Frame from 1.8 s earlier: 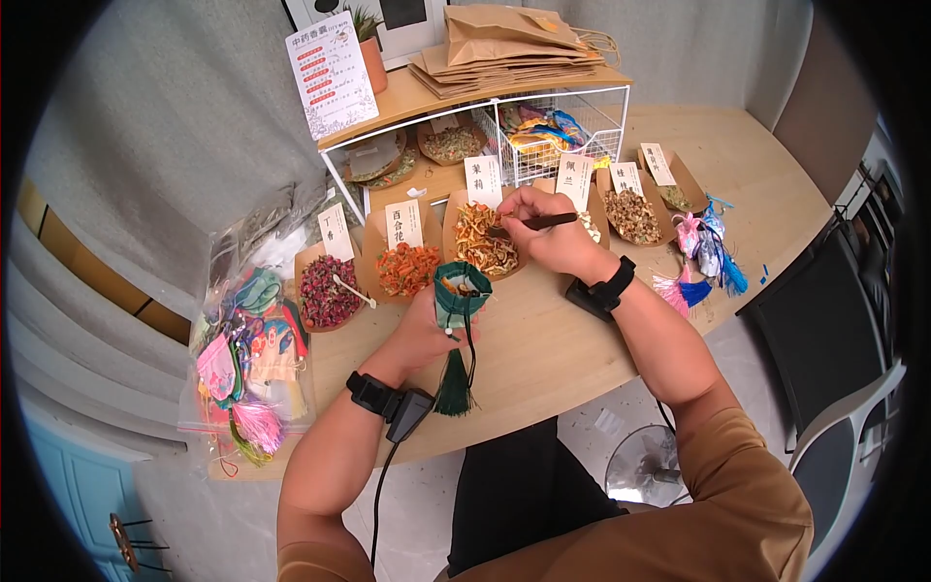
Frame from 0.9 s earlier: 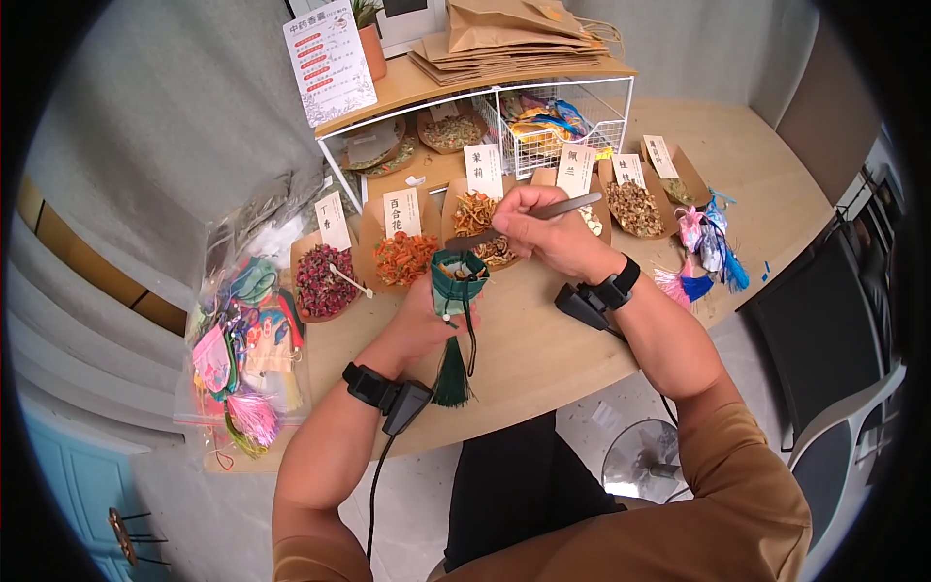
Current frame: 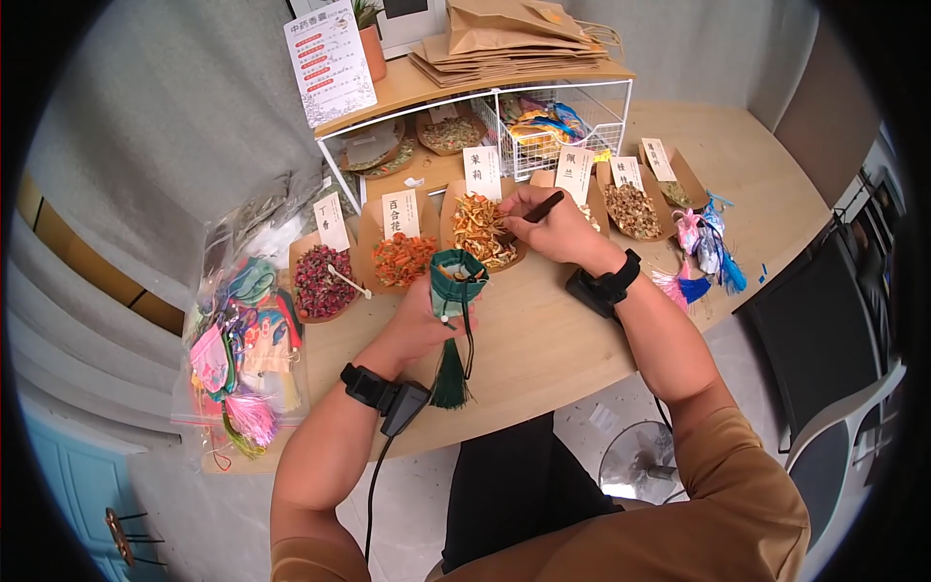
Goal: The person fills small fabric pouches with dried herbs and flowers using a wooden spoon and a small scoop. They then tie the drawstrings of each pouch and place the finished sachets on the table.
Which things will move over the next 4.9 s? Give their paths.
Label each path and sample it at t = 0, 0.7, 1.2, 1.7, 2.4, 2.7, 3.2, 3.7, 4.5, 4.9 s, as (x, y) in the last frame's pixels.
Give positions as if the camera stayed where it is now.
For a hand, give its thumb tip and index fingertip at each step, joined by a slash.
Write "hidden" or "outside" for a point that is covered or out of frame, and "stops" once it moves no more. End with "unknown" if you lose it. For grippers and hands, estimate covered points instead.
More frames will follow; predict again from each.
left hand: (475, 322)/(473, 281) (476, 322)/(473, 276) (473, 319)/(476, 277) (473, 318)/(475, 275) (472, 320)/(476, 274) (472, 320)/(474, 273) (473, 320)/(473, 272) (474, 321)/(472, 272) (469, 299)/(475, 270) (464, 302)/(473, 265)
right hand: (508, 222)/(508, 217) (505, 214)/(496, 208) (502, 221)/(505, 219) (499, 227)/(501, 224) (497, 226)/(483, 211) (501, 216)/(488, 198) (507, 229)/(488, 208) (504, 221)/(496, 221) (495, 241)/(497, 240) (496, 237)/(487, 225)

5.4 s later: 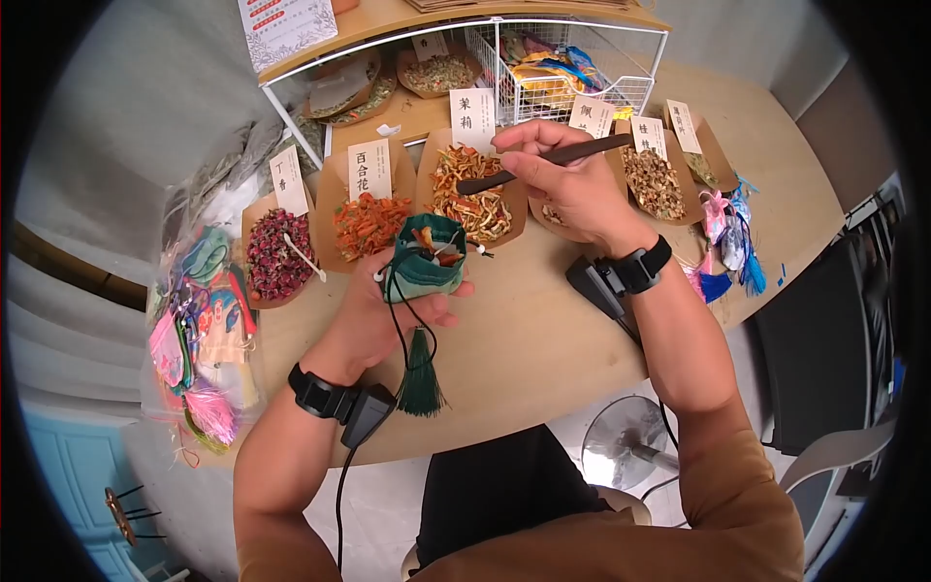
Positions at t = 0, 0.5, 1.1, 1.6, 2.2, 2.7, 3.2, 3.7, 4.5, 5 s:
dark wooden spoon: (543, 163) (528, 186) (521, 188) (544, 159) (536, 160) (539, 155) (533, 163) (533, 165) (533, 163) (554, 148)
left hand: (448, 298)/(450, 247) (448, 293)/(453, 245) (441, 297)/(443, 239) (442, 290)/(447, 243) (444, 297)/(449, 249) (441, 299)/(448, 258) (442, 302)/(443, 273) (441, 301)/(444, 276) (443, 307)/(449, 270) (442, 298)/(450, 266)
right hand: (506, 161)/(495, 146) (500, 186)/(496, 185) (488, 197)/(487, 193) (507, 154)/(494, 144) (507, 158)/(507, 163) (509, 161)/(516, 157) (508, 166)/(511, 162) (508, 168)/(513, 166) (508, 163)/(504, 153) (523, 142)/(512, 125)

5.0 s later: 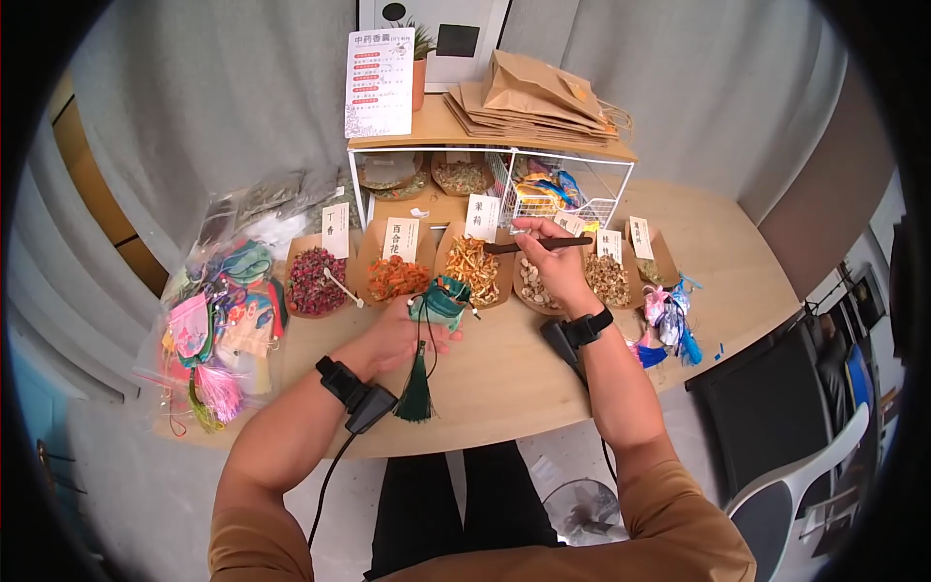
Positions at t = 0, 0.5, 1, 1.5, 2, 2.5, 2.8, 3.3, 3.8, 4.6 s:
green drawstring pouch with tassel: (441, 301) (439, 304) (444, 311) (447, 320) (447, 321) (447, 320) (448, 322) (449, 322) (437, 299) (432, 294)
dark wooden spoon: (537, 244) (518, 268) (510, 285) (508, 299) (519, 285) (505, 301) (513, 289) (509, 301) (525, 250) (485, 282)
left hand: (450, 330)/(457, 312) (451, 330)/(457, 309) (449, 329)/(461, 303) (454, 342)/(464, 309) (454, 353)/(467, 314) (458, 352)/(468, 317) (455, 355)/(466, 316) (461, 355)/(470, 317) (447, 325)/(454, 296) (440, 317)/(449, 289)
right hand: (518, 238)/(513, 226) (506, 261)/(493, 250) (486, 287)/(481, 280) (487, 303)/(484, 295) (492, 294)/(493, 287) (482, 307)/(487, 305) (491, 292)/(494, 294) (487, 308)/(492, 309) (507, 244)/(508, 245) (496, 306)/(482, 269)

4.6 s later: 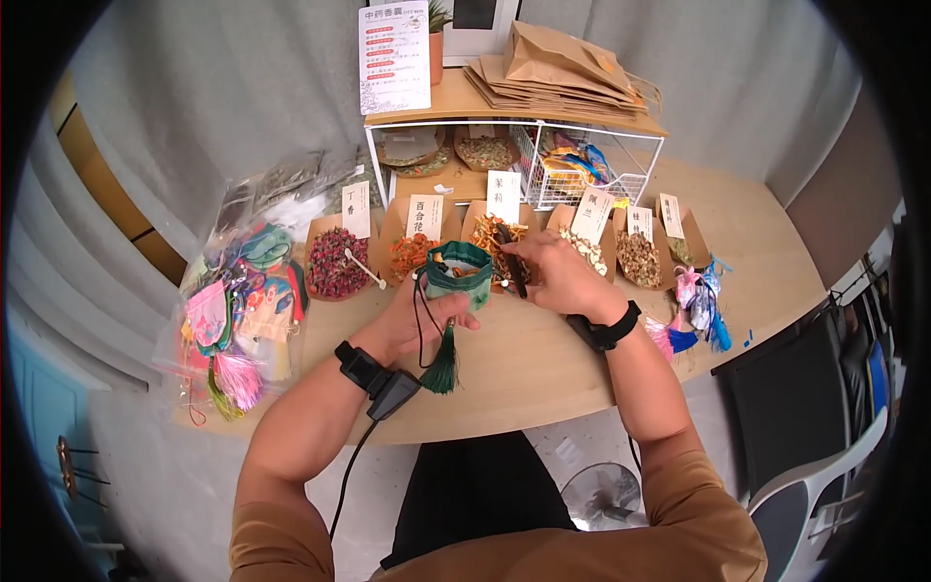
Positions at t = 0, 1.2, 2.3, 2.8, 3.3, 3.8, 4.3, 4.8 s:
green drawstring pouch with tassel: (457, 275) (470, 285) (486, 298) (459, 423) (469, 407) (467, 393) (494, 386) (493, 395)
left hand: (465, 299)/(475, 269) (431, 252)/(471, 251) (454, 283)/(464, 277) (421, 398)/(427, 387) (420, 370)/(424, 402) (399, 372)/(402, 397) (426, 380)/(425, 406) (419, 384)/(425, 408)
right hand: (524, 286)/(510, 248) (500, 291)/(523, 295) (515, 273)/(525, 301) (498, 405)/(515, 403) (512, 358)/(520, 394) (531, 348)/(532, 374) (565, 335)/(553, 356) (555, 337)/(554, 369)

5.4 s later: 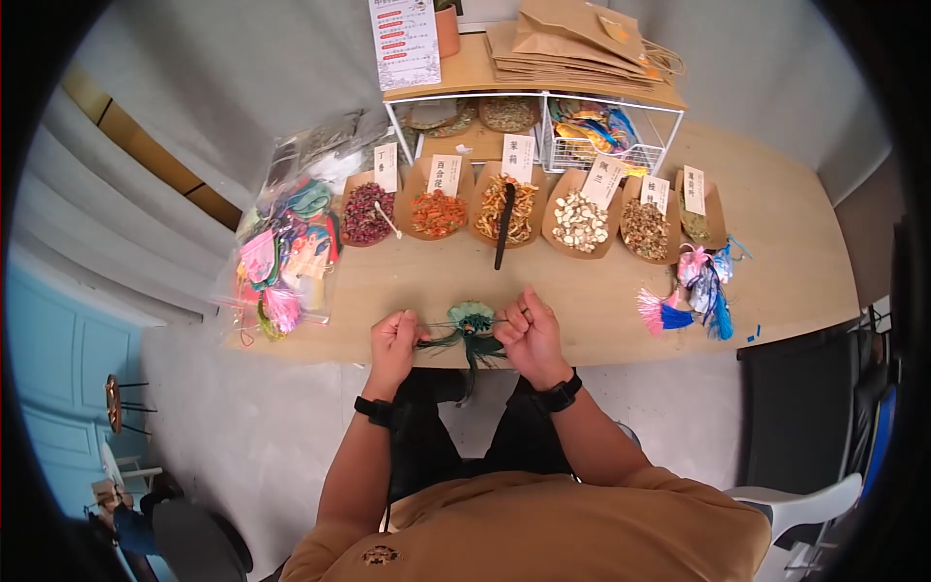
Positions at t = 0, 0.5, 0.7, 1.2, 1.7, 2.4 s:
green drawstring pouch with tassel: (471, 320) (470, 320) (466, 318) (463, 323) (459, 327) (465, 339)
left hand: (409, 310)/(413, 337) (406, 306)/(409, 332) (404, 307)/(409, 332) (405, 308)/(411, 329) (408, 301)/(421, 311) (451, 318)/(455, 338)
right hand: (532, 287)/(528, 313) (533, 286)/(529, 311) (531, 287)/(526, 312) (530, 292)/(519, 312) (498, 320)/(504, 315) (476, 329)/(475, 312)

